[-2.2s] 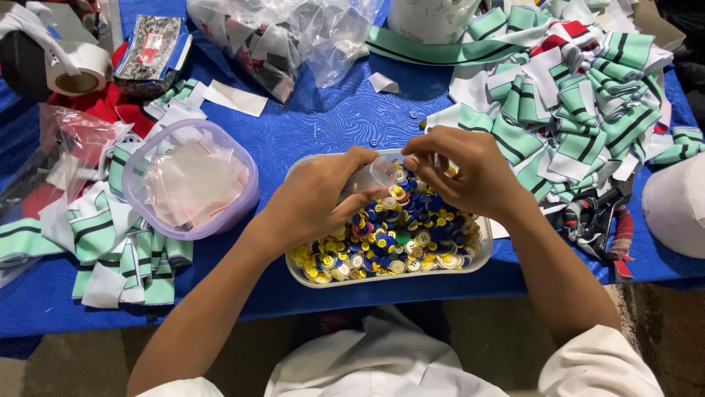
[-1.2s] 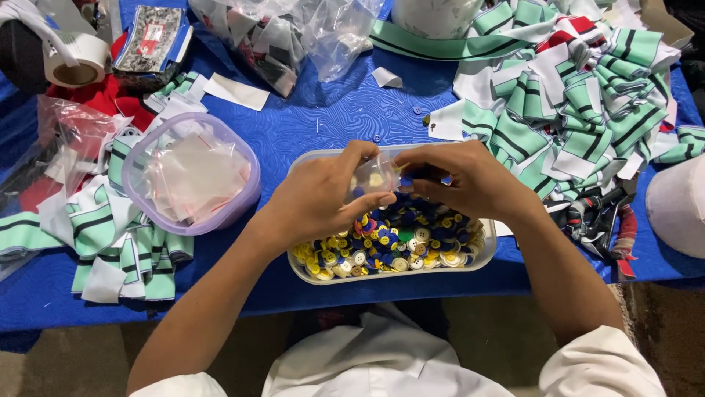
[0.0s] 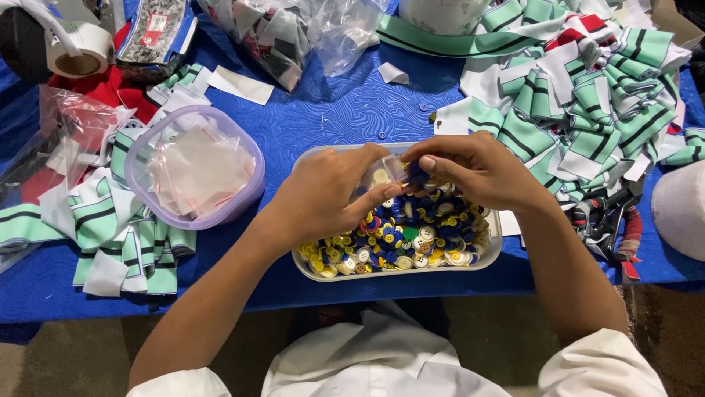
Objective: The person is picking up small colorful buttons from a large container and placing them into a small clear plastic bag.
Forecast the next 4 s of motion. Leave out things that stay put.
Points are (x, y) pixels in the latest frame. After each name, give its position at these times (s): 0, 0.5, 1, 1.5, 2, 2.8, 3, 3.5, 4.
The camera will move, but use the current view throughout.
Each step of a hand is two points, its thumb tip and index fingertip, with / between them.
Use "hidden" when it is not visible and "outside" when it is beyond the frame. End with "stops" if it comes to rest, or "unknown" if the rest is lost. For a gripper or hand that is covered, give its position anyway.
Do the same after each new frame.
right hand: (428, 165)/(406, 162) (422, 178)/(405, 169) (418, 185)/(411, 181) (423, 172)/(411, 161) (401, 213)/(394, 193) (432, 168)/(404, 156) (428, 172)/(403, 148) (414, 184)/(402, 184) (424, 177)/(416, 170)

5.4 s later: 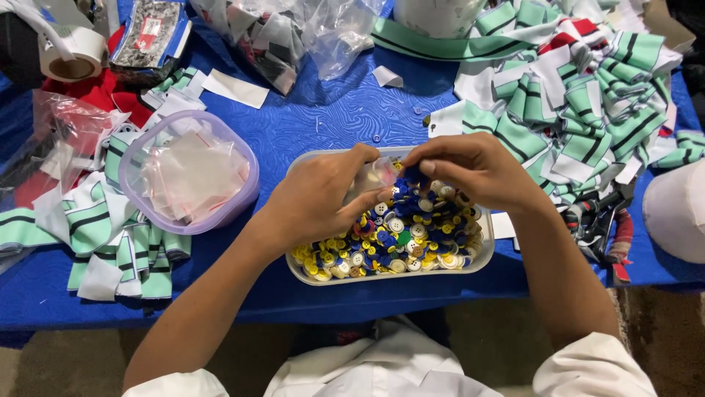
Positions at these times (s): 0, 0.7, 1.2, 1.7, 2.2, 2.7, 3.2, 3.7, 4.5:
right hand: (424, 171)/(406, 165) (413, 193)/(402, 180) (408, 184)/(390, 180) (404, 155)/(396, 150) (396, 205)/(386, 195) (400, 183)/(394, 182) (403, 186)/(392, 179) (411, 174)/(400, 167) (406, 177)/(399, 169)

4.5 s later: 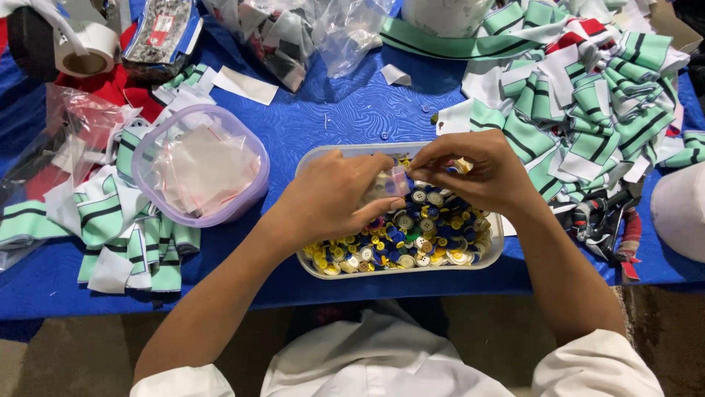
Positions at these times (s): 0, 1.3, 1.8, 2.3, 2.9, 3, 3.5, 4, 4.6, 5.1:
small clear plastic zip bag: (387, 183) (403, 165) (402, 155) (411, 149) (407, 144) (405, 145) (402, 142) (398, 156) (401, 147) (401, 153)
left hand: (399, 202)/(393, 166) (388, 186)/(400, 160) (388, 180)/(398, 147) (379, 165)/(391, 137) (382, 174)/(398, 121) (381, 176)/(397, 120) (386, 178)/(393, 112) (375, 172)/(392, 124) (373, 164)/(386, 125) (375, 164)/(384, 132)
right hand: (416, 172)/(409, 164) (422, 166)/(415, 161) (437, 154)/(425, 161) (448, 141)/(433, 153) (440, 141)/(426, 145) (436, 142)/(422, 144) (439, 141)/(423, 155) (425, 160)/(402, 164) (424, 154)/(394, 154) (419, 162)/(403, 170)

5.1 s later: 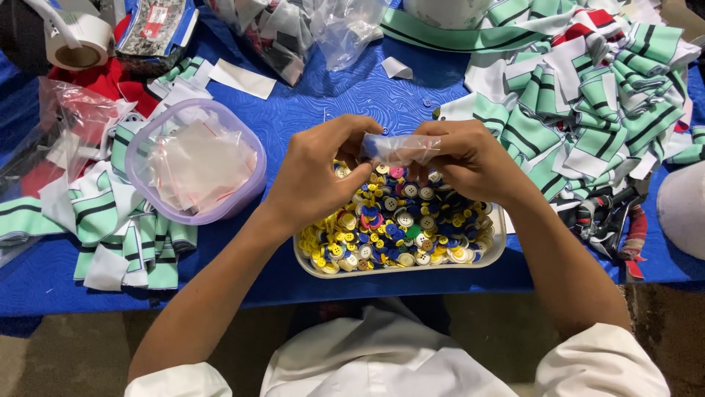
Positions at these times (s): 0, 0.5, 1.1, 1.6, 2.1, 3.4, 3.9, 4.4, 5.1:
small clear plastic zip bag: (401, 149) (402, 152) (401, 158) (404, 161) (402, 171) (403, 172) (406, 162) (407, 157) (381, 162)
left hand: (374, 161)/(383, 128) (375, 166)/(385, 137) (378, 176)/(390, 149) (385, 180)/(394, 155) (383, 183)/(391, 163) (379, 182)/(384, 173) (379, 174)/(389, 164) (372, 173)/(391, 151) (383, 185)/(392, 143)
right hand: (419, 158)/(403, 167) (417, 160)/(389, 159) (419, 161)/(393, 165) (418, 161)/(395, 170) (408, 180)/(396, 181) (406, 182)/(390, 175) (411, 175)/(394, 169) (444, 171)/(430, 169) (434, 157)/(429, 147)

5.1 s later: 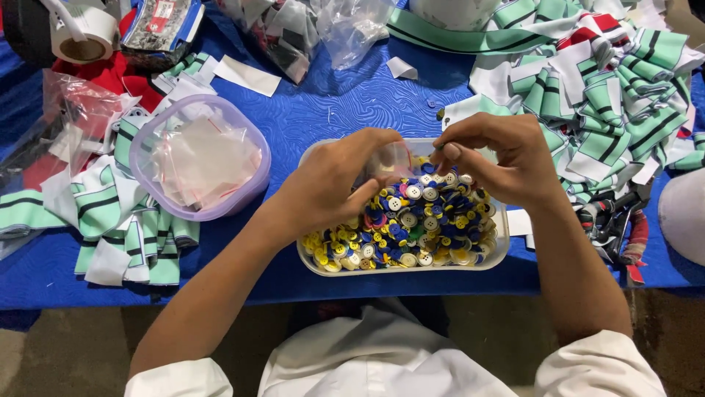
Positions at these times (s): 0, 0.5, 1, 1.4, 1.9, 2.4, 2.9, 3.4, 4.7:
left hand: (387, 184)/(397, 142) (400, 182)/(397, 145) (409, 200)/(395, 157) (406, 190)/(393, 159) (408, 203)/(394, 166) (408, 202)/(391, 163) (408, 198)/(393, 162) (407, 197)/(396, 163) (407, 197)/(398, 158)
right hand: (440, 156)/(434, 147) (418, 188)/(417, 182) (420, 223)/(397, 195) (420, 185)/(403, 174) (422, 175)/(409, 169) (428, 164)/(409, 167) (431, 161)/(408, 153) (422, 184)/(404, 163) (424, 186)/(405, 172)

